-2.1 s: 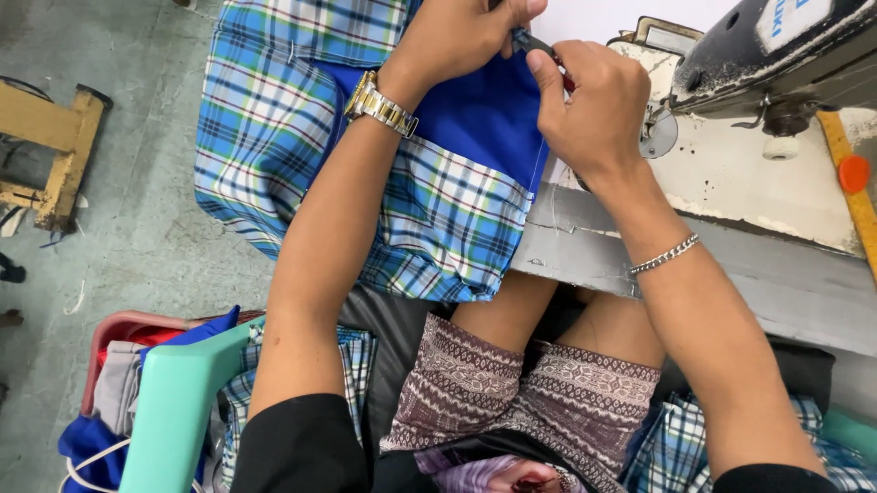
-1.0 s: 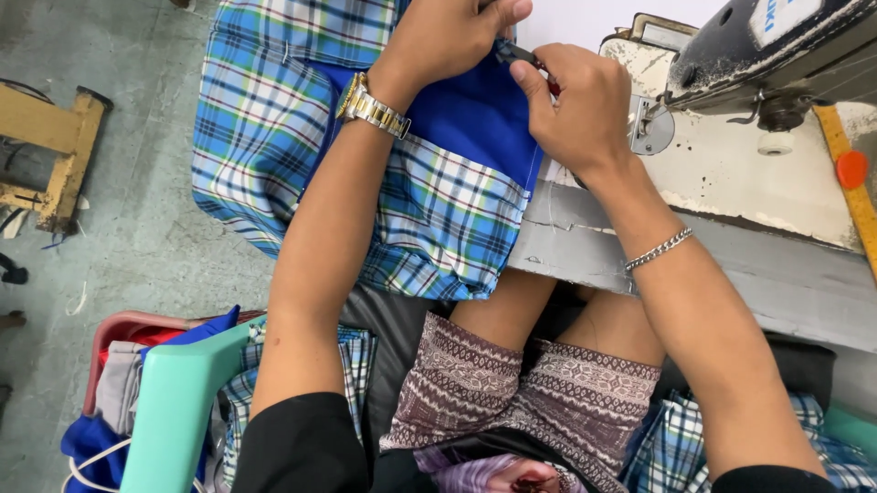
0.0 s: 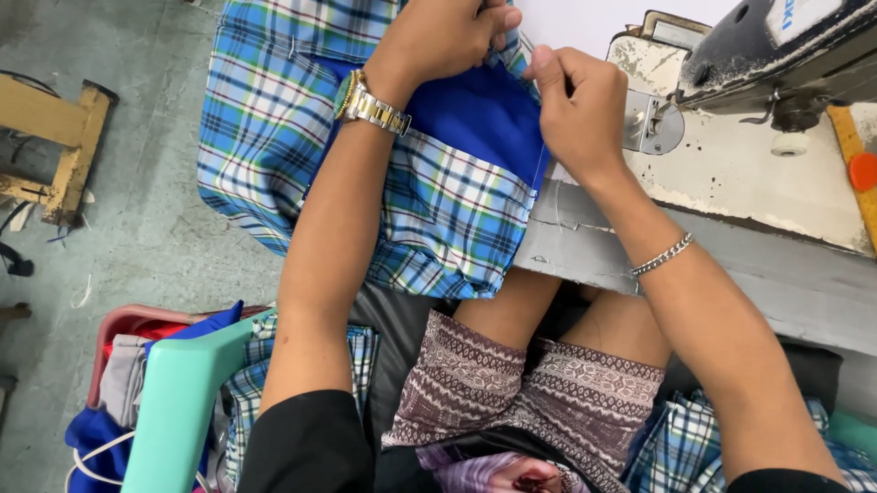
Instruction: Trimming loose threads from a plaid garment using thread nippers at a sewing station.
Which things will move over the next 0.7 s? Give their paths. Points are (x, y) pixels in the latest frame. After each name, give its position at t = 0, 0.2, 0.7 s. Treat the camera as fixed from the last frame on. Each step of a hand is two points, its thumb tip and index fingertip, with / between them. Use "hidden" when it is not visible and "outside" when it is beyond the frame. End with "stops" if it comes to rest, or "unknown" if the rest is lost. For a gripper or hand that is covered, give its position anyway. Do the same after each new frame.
right hand: (533, 47)/(527, 90) (523, 53)/(548, 106) (516, 60)/(532, 99)

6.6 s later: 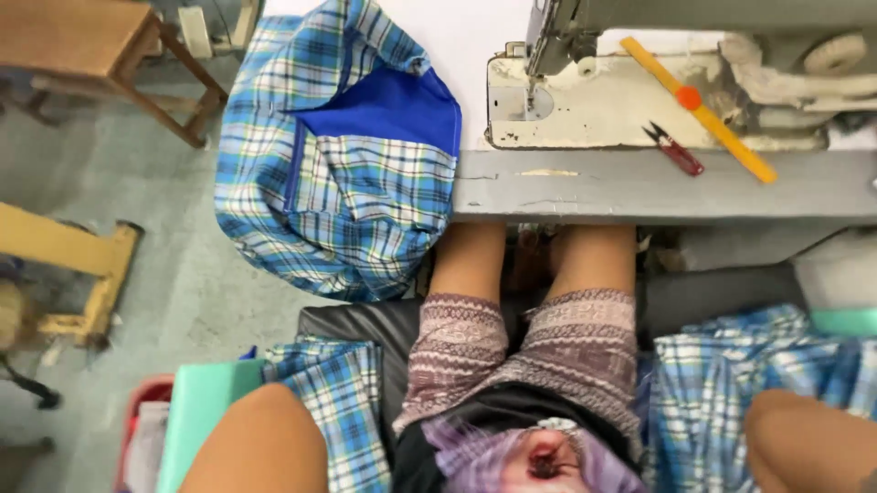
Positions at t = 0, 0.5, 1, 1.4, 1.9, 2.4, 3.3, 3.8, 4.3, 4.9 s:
blue plaid garment with solid blue panel: (340, 157) (340, 157) (340, 157) (340, 157) (340, 186) (362, 239) (408, 277) (435, 265) (483, 333) (435, 333)

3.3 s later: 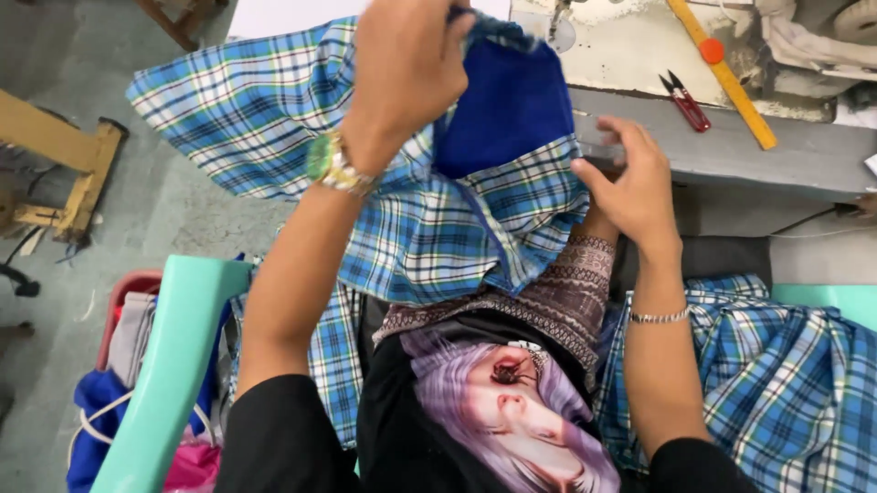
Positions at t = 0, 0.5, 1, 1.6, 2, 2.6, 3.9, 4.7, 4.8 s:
blue plaid garment with solid blue panel: (411, 185) (435, 187) (479, 240) (438, 221) (460, 240) (449, 202) (437, 155) (434, 160) (433, 161)
red thread nippers: (685, 103) (685, 103) (685, 103) (685, 103) (685, 103) (685, 103) (606, 123) stops
right hand: (575, 160)/(589, 126) (787, 169)/(779, 142) (722, 152)/(721, 127) (571, 302)/(544, 298) (598, 275)/(603, 245) (647, 144)/(644, 127) (588, 121)/(591, 128) (579, 115)/(584, 136) (578, 116)/(584, 135)

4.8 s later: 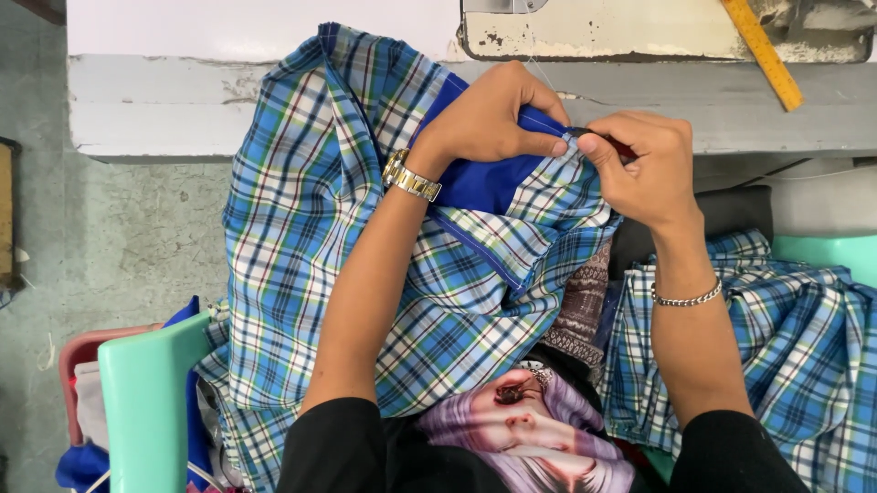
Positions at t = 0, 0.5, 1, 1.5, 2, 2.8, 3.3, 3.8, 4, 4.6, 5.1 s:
red thread nippers: (610, 142) (611, 141) (602, 137) (593, 139) (592, 141) (588, 143) (587, 141) (593, 144) (586, 136) (573, 138) (570, 137)
left hand: (573, 151)/(562, 146) (576, 148)/(556, 146) (570, 145)/(549, 146) (567, 150)/(553, 149) (560, 155)/(564, 137) (557, 155)/(554, 139) (560, 154)/(554, 139) (542, 148)/(530, 136) (540, 139)/(526, 138) (533, 136)/(527, 133) (531, 135)/(520, 137)
right hand: (577, 137)/(582, 149) (575, 137)/(584, 154) (565, 134)/(574, 153) (560, 137)/(567, 152) (555, 129)/(559, 145) (555, 129)/(557, 144) (552, 126)/(556, 144) (558, 139)/(573, 132) (553, 139)/(569, 134) (541, 134)/(558, 139) (537, 132)/(556, 141)

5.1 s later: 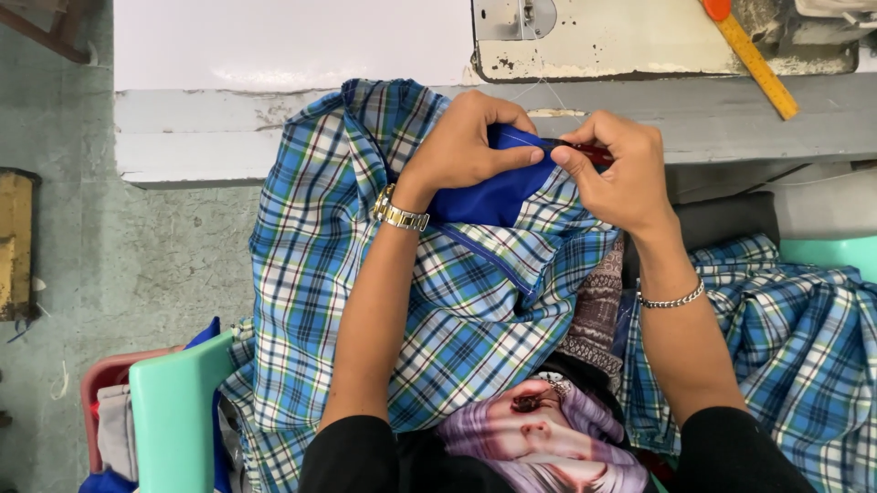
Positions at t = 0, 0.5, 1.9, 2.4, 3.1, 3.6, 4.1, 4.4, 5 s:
red thread nippers: (584, 152) (582, 150) (567, 151) (568, 152) (563, 151) (557, 149) (554, 149) (561, 149) (548, 150)
left hand: (547, 151)/(535, 153) (546, 154)/(531, 152) (529, 156)/(515, 153) (529, 163)/(522, 146) (528, 166)/(519, 145) (525, 162)/(516, 145) (526, 161)/(516, 142) (518, 169)/(509, 146) (508, 156)/(502, 155)
right hand: (552, 149)/(569, 156) (549, 148)/(568, 156) (531, 148)/(555, 158) (533, 152)/(552, 147) (527, 152)/(548, 147) (519, 151)/(542, 145) (514, 148)/(537, 145) (519, 143)/(539, 145) (511, 149)/(537, 154)

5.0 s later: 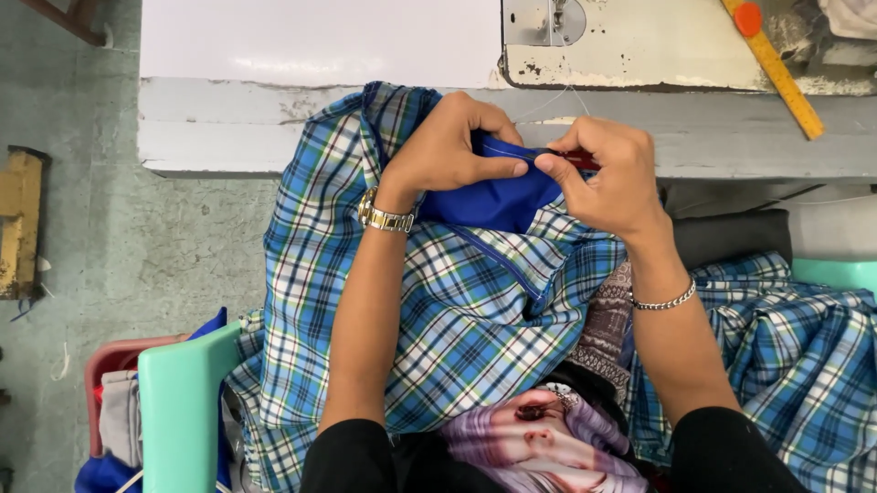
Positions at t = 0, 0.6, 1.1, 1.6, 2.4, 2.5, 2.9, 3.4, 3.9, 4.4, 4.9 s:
red thread nippers: (573, 159) (567, 157) (560, 154) (557, 154) (559, 152) (565, 151) (555, 151) (553, 152) (547, 150) stops
left hand: (533, 164)/(526, 162) (530, 171)/(524, 156) (530, 162)/(507, 161) (528, 158)/(505, 162) (532, 163)/(497, 155) (528, 167)/(503, 152) (525, 161)/(508, 150) (523, 161)/(504, 148) (520, 156)/(500, 143) (514, 159)/(506, 144) (511, 162)/(505, 146)
right hand: (536, 157)/(560, 163) (528, 157)/(554, 153) (522, 156)/(551, 156) (520, 155)/(549, 157) (521, 148)/(547, 157) (527, 147)/(551, 154) (516, 150)/(542, 145) (514, 150)/(537, 149) (510, 145)/(534, 145) (506, 147)/(529, 141) (502, 149)/(527, 140)

